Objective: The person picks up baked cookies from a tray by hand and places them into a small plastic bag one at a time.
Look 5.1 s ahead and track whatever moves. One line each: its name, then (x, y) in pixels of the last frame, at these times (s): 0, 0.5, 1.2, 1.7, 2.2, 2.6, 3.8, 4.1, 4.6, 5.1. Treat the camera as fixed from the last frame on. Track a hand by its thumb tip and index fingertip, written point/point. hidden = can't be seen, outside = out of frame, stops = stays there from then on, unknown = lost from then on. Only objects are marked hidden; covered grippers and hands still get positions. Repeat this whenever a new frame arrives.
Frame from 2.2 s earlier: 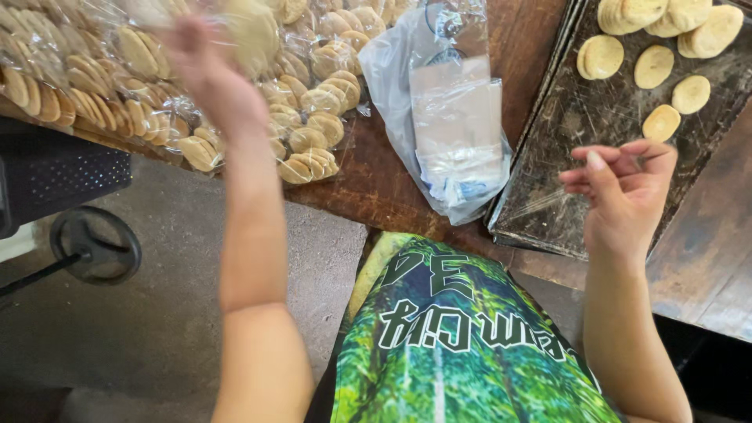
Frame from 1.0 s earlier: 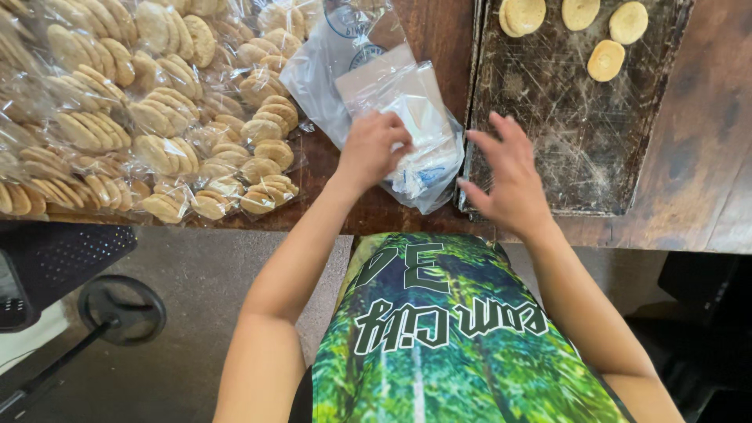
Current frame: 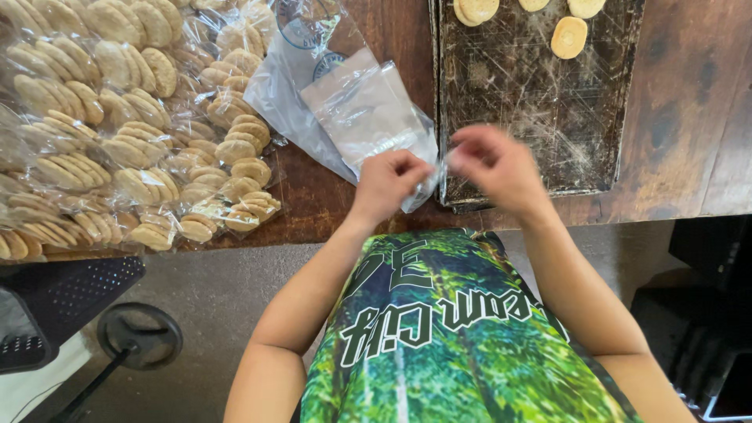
small clear plastic bag: (432, 174) (467, 141) (381, 95) (381, 105) (372, 100) (382, 107) (438, 133) (406, 160) hidden hidden
stack of round cookies: (569, 36) (569, 36) outside outside outside (487, 19) (422, 155) (388, 173) hidden hidden
left hand: (428, 170)/(422, 169) (439, 159)/(454, 152) (361, 126)/(370, 85) (368, 133)/(368, 91) (354, 131)/(353, 86) (367, 143)/(373, 99) (421, 139)/(385, 88) (383, 146)/(383, 142) outside (198, 108)/(185, 98)
right hand: (458, 159)/(465, 146) (473, 120)/(490, 121) (593, 7)/outside outside (502, 1)/outside (478, 29)/(503, 6) (457, 129)/(481, 140) (463, 138)/(486, 118) (462, 135)/(476, 115) (446, 145)/(452, 133)

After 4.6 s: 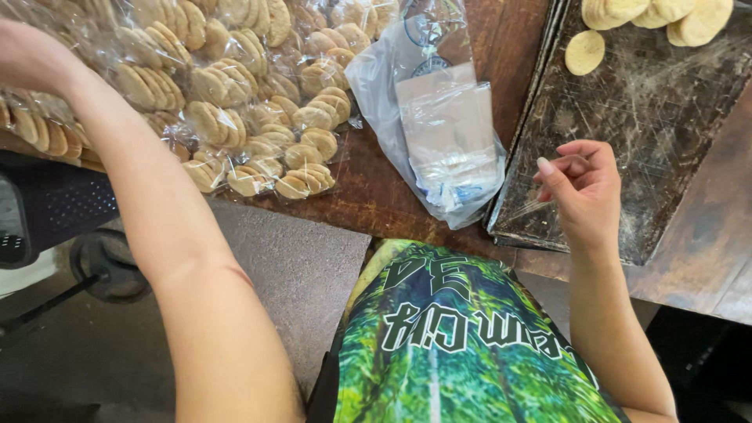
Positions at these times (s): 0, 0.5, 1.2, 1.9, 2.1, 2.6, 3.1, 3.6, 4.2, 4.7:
small clear plastic bag: hidden hidden (455, 132) (528, 135) (515, 132) (456, 130) (493, 175) (499, 173) (546, 141) (467, 106)
stack of round cookies: hidden hidden hidden hidden hidden hidden hidden hidden outside (706, 6)
left hand: outside (293, 61)/(284, 47) (459, 167)/(452, 162) (481, 164)/(479, 160) (471, 155)/(465, 164) (403, 112)/(397, 124) (485, 194)/(472, 192) (492, 198)/(480, 204) (541, 178)/(555, 179) (442, 130)/(457, 93)
right hand: (543, 166)/(561, 152) (518, 171)/(526, 162) (492, 192)/(512, 152) (591, 154)/(571, 149) (569, 151)/(549, 154) (529, 157)/(518, 166) (510, 192)/(506, 155) (520, 164)/(524, 160) (549, 130)/(564, 138) (693, 10)/outside

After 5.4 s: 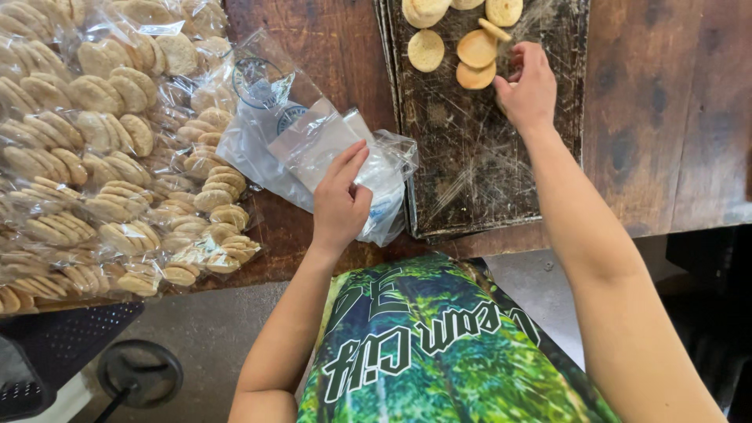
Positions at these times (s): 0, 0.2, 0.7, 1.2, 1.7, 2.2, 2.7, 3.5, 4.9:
small clear plastic bag: (382, 159) (371, 172) (360, 168) (359, 170) (373, 164) (399, 142) (385, 162) (391, 164) outside
stack of round cookies: (478, 53) (478, 53) (488, 58) (472, 54) (471, 77) (409, 158) (378, 167) (376, 186) outside
left hand: (358, 185)/(365, 149) (347, 195)/(353, 160) (337, 196)/(340, 158) (336, 197)/(338, 159) (344, 193)/(352, 156) (388, 182)/(381, 131) (372, 189)/(371, 132) (375, 204)/(366, 155) outside
right hand: (493, 78)/(516, 57) (492, 91)/(522, 73) (498, 63)/(504, 60) (466, 57)/(480, 49) (462, 76)/(474, 70) (392, 171)/(417, 139) (398, 201)/(390, 173) (406, 186)/(436, 200) (409, 193)/(422, 190)

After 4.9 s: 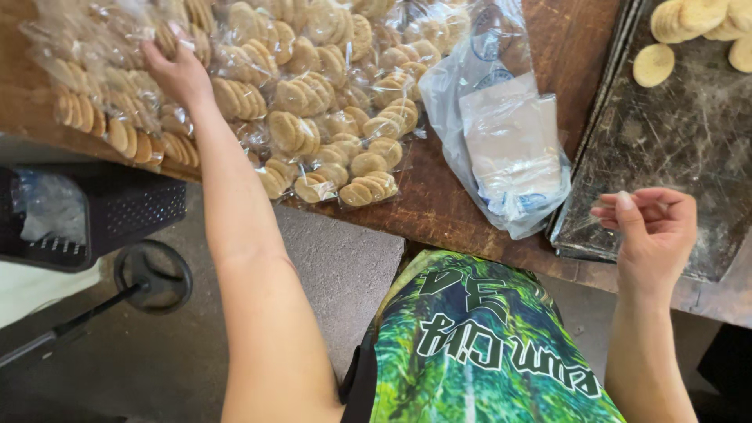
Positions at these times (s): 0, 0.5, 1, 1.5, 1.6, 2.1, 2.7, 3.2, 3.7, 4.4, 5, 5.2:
small clear plastic bag: (172, 38) (177, 22) hidden hidden hidden hidden hidden hidden hidden hidden hidden hidden
stack of round cookies: (168, 40) (177, 24) hidden hidden hidden hidden hidden hidden hidden hidden hidden hidden
small clear plastic bag: hidden hidden (509, 156) (537, 191) (541, 211) (500, 192) (526, 190) (553, 168) (483, 132) (496, 142) (507, 181) (500, 190)
stack of round cookies: hidden hidden hidden hidden hidden hidden hidden hidden outside (675, 60) (496, 174) (492, 192)
left hand: (171, 23)/(146, 21) (161, 38)/(104, 43) (513, 169)/(509, 158) (562, 231)/(564, 223) (554, 236)/(559, 210) (468, 195)/(460, 202) (518, 190)/(498, 189) (536, 190)/(553, 190) (458, 163)/(468, 128) (462, 165)/(479, 132) (495, 215)/(532, 180) (479, 220)/(506, 173)
right hand: (625, 199)/(640, 201) (566, 204)/(574, 197) (551, 204)/(553, 196) (558, 201)/(548, 194) (546, 226)/(544, 222) (551, 185)/(537, 190) (539, 197)/(548, 178) (558, 159)/(574, 158) outside (704, 64)/(685, 59) (508, 183)/(534, 173) (491, 193)/(527, 171)

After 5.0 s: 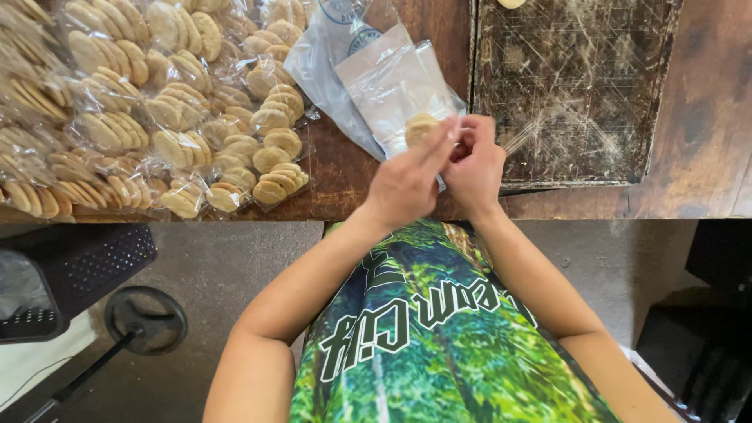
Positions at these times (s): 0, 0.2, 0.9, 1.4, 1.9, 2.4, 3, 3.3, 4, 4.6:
small clear plastic bag: (432, 135) (426, 146) (422, 186) (218, 141) (68, 114) hidden hidden hidden hidden hidden
stack of round cookies: (423, 130) (419, 150) (421, 198) (219, 137) (72, 115) hidden hidden hidden hidden hidden
small clear plastic bag: hidden hidden hidden hidden hidden (417, 107) (414, 136) (417, 136) (435, 148) (415, 60)
left hand: (428, 173)/(449, 126) (413, 182)/(423, 126) (406, 179)/(402, 154) (209, 154)/(216, 158) (100, 112)/(90, 110) (409, 126)/(403, 107) (397, 141)/(396, 134) (395, 164)/(397, 149) (433, 158)/(413, 161) (388, 109)/(395, 68)
right hand: (436, 137)/(461, 121) (421, 152)/(451, 120) (433, 159)/(465, 163) (462, 124)/(473, 112) (438, 135)/(441, 131) (416, 189)/(421, 178) (424, 161)/(420, 149) (459, 122)/(453, 125) (444, 144)/(445, 153) (467, 54)/(477, 10)

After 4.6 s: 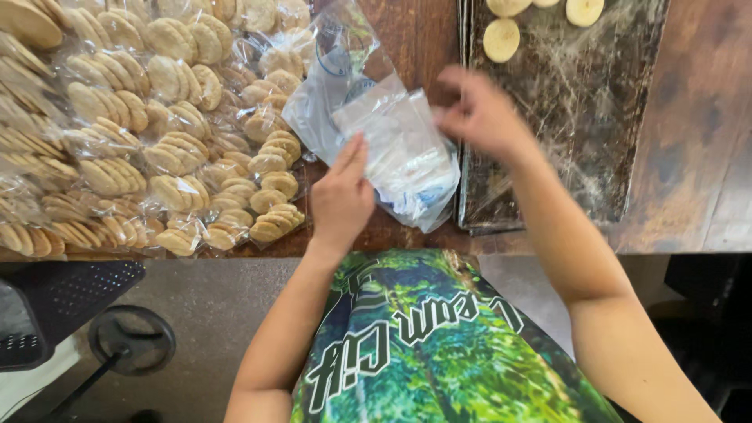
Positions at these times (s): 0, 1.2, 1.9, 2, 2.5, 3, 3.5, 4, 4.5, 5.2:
small clear plastic bag: (385, 135) (362, 126) (362, 128) (362, 127) (383, 130) (399, 181) (377, 190) (375, 229) (349, 224) (311, 234)
stack of round cookies: (584, 8) outside outside outside (424, 172) (390, 196) (364, 207) (351, 253) (329, 244) (289, 259)
left hand: (360, 179)/(366, 142) (328, 164)/(325, 129) (329, 165)/(327, 131) (328, 164)/(325, 131) (388, 181)/(387, 135) (407, 239)/(421, 194) (379, 217)/(349, 162) (329, 241)/(362, 199) (348, 228)/(344, 196) (299, 239)/(299, 238)
right hand: (438, 123)/(447, 80) outside outside outside (415, 179)/(433, 140) (404, 190)/(420, 146) (387, 219)/(393, 207) (415, 218)/(418, 228) (381, 231)/(385, 203) (351, 213)/(359, 216)

